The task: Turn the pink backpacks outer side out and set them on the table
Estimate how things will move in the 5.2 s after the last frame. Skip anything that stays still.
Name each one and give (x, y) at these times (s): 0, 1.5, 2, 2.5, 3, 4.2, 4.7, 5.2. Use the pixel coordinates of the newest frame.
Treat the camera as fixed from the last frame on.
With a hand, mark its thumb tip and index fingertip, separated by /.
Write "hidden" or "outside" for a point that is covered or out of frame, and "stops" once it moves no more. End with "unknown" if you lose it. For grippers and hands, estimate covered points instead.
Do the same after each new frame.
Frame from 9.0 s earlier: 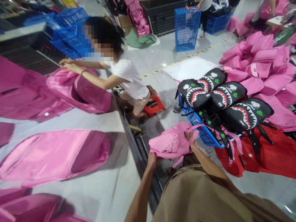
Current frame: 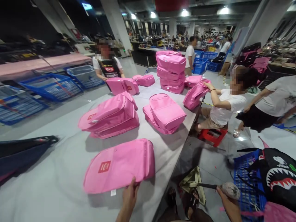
pink backpack with red label: (119, 165) hidden hidden (147, 169) (149, 164) (146, 185) (161, 176) (207, 220)

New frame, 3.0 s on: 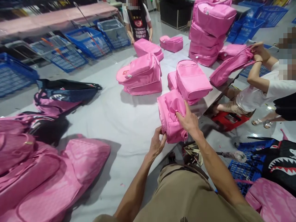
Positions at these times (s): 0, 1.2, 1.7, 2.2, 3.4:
pink backpack with red label: (173, 116) (172, 125) (182, 126) (215, 159) (236, 153)
right hand: (177, 112)/(187, 100) (157, 127)/(157, 113) (173, 130)/(174, 123) (227, 172)/(224, 161) (241, 141)/(246, 151)

